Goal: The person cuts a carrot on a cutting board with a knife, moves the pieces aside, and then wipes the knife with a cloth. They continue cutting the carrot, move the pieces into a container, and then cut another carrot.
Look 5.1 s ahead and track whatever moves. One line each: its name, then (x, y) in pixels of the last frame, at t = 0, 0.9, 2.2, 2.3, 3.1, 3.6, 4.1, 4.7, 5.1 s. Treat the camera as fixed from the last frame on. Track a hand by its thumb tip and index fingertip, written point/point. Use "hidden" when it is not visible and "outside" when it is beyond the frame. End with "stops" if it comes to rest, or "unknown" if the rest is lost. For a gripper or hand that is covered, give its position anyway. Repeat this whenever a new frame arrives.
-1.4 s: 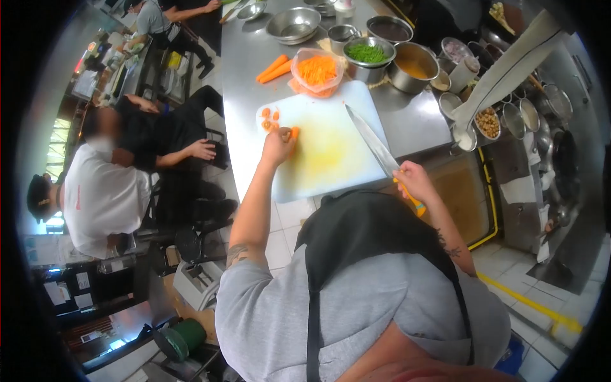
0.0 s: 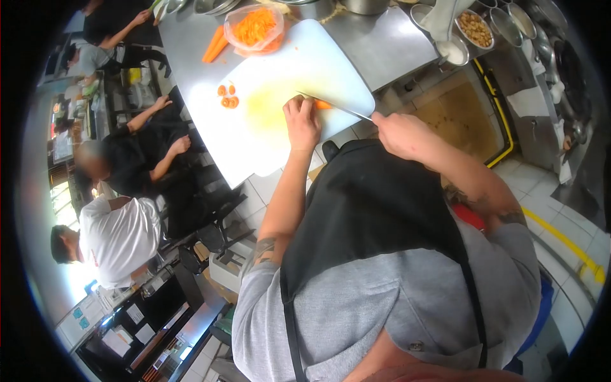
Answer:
carrot chunk: (318, 104) (317, 104) (314, 104) (315, 104) (311, 106) (309, 105) (306, 106) stops
left hand: (313, 107)/(314, 101) (312, 113)/(317, 99) (312, 111)/(314, 102) (312, 109)/(312, 100) (307, 111)/(308, 105) (305, 109)/(305, 104) (304, 110)/(304, 106) (302, 111)/(304, 103) (300, 109)/(299, 105)

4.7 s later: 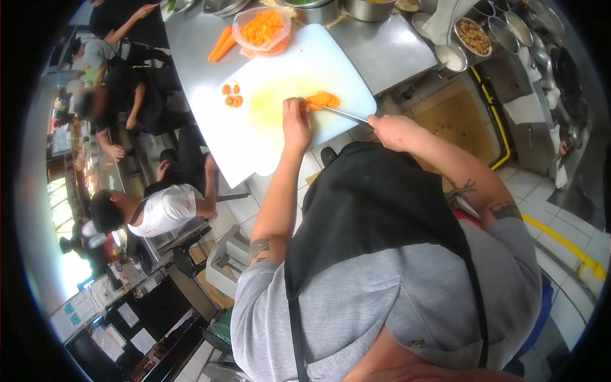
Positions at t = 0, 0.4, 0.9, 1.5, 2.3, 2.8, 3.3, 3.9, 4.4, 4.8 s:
carrot chunk: (309, 105) (306, 106) (306, 107) (304, 107) stops
right hand: (386, 132)/(379, 126) (387, 128)/(380, 121) (384, 134)/(377, 127) (374, 128)/(376, 125) (384, 133)/(377, 125) (377, 130)/(374, 127) stops

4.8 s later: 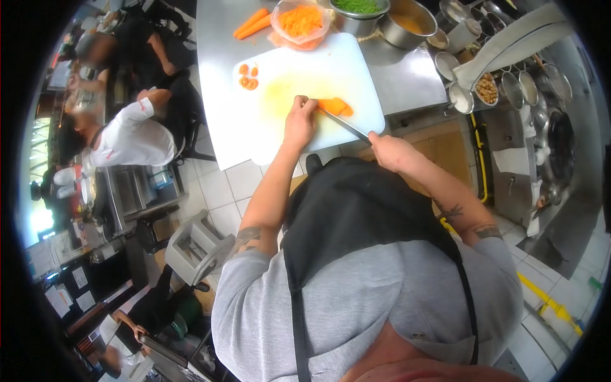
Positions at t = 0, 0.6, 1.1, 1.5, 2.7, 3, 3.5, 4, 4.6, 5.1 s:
chef's knife with yellow handle: (353, 131) (361, 121) (372, 118) (369, 140) (330, 146) (335, 154) (337, 150) (349, 143) (364, 149) (345, 143)
carrot chunk: (315, 106) (311, 107) (316, 109) (295, 121) hidden hidden hidden (307, 123) stops
left hand: (311, 112)/(316, 104) (310, 110)/(310, 104) (325, 117)/(315, 107) (299, 124)/(293, 124) (309, 146)/(296, 125) (313, 152)/(300, 130) (306, 148)/(304, 125) (304, 132)/(307, 128) (302, 121)/(299, 108) (303, 128)/(305, 122)
right hand: (381, 150)/(377, 143) (381, 138)/(385, 133) (389, 135)/(389, 128) (385, 153)/(378, 131) (341, 159)/(335, 138) (352, 168)/(343, 148) (353, 161)/(343, 142) (369, 150)/(372, 146) (382, 161)/(382, 153) (369, 161)/(366, 153)

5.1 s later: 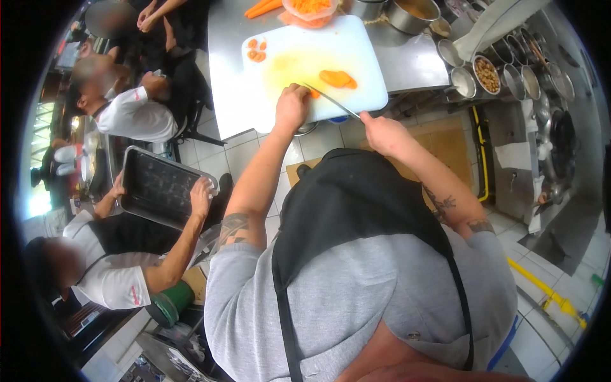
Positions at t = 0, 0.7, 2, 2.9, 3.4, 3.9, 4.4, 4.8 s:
chef's knife with yellow handle: (347, 111) (346, 110) (342, 109) (359, 112) (374, 112) (374, 95) (406, 95) (414, 93)
carrot chunk: (313, 94) (313, 95) (311, 94) (318, 95) (302, 94) (262, 57) hidden hidden
left hand: (306, 97)/(309, 92) (308, 97)/(311, 93) (304, 96)/(306, 92) (310, 102)/(319, 92) (300, 99)/(299, 97) (283, 61)/(279, 63) (287, 42)/(279, 41) (289, 78)/(285, 78)
right hand: (372, 130)/(368, 122) (370, 129)/(368, 124) (365, 124)/(363, 119) (379, 127)/(382, 114) (391, 133)/(400, 119) (392, 120)/(403, 107) (421, 122)/(433, 111) (431, 117)/(439, 105)

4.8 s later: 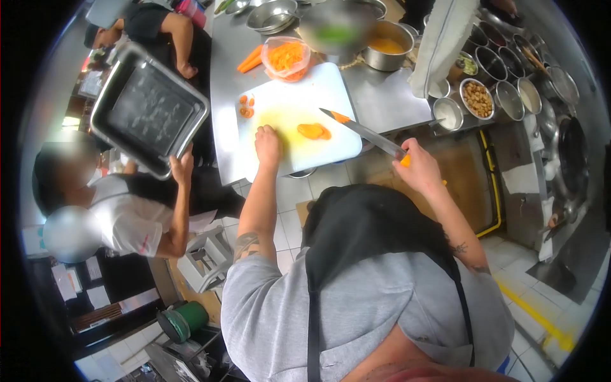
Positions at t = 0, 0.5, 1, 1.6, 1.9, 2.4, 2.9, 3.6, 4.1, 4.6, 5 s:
chef's knife with yellow handle: (378, 140) (366, 133) (348, 119) (329, 70) (343, 76) (349, 120) (343, 116) (324, 125) (317, 123) (323, 128) (318, 126)
left hand: (273, 133)/(270, 133) (271, 142)/(270, 137) (266, 51)/(269, 48) (301, 85)/(303, 56) (289, 82)/(281, 59) (328, 140)/(320, 117) (317, 132)/(309, 120) (317, 134)/(316, 129) stops
right hand: (397, 163)/(406, 148) (383, 158)/(394, 144) (361, 147)/(374, 132) (337, 87)/(345, 68) (359, 95)/(366, 78) (363, 133)/(368, 128) (357, 129)/(360, 127) (345, 139)/(344, 135) (341, 138)/(340, 135) (344, 146)/(343, 139) (339, 142)/(337, 135)

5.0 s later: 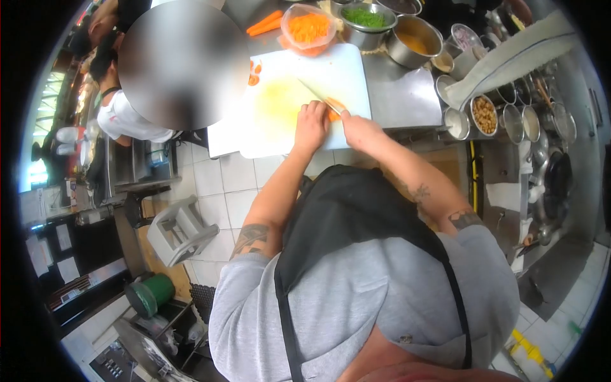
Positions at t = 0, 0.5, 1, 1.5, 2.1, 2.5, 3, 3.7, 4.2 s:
chef's knife with yellow handle: (332, 108) (333, 112) (328, 110) (325, 111) (324, 114) (323, 119) (318, 116) (317, 122) (318, 122)
pile of carrot slices: (333, 112) (329, 111) (326, 111) (326, 111) (323, 112) stops
left hand: (324, 115)/(326, 108) (322, 115)/(323, 109) (319, 114)/(319, 108) (315, 120)/(317, 110) (313, 118)/(312, 111) (312, 117)/(311, 112) (309, 120)/(308, 115) (301, 120)/(303, 114) (301, 118)/(303, 113)
right hand: (352, 129)/(351, 121) (351, 134)/(349, 127) (346, 129)/(345, 124) (343, 130)/(343, 125) (342, 133)/(343, 130) (340, 139)/(340, 133) (332, 131)/(333, 129) (335, 144)/(335, 137) (335, 143)/(334, 134)

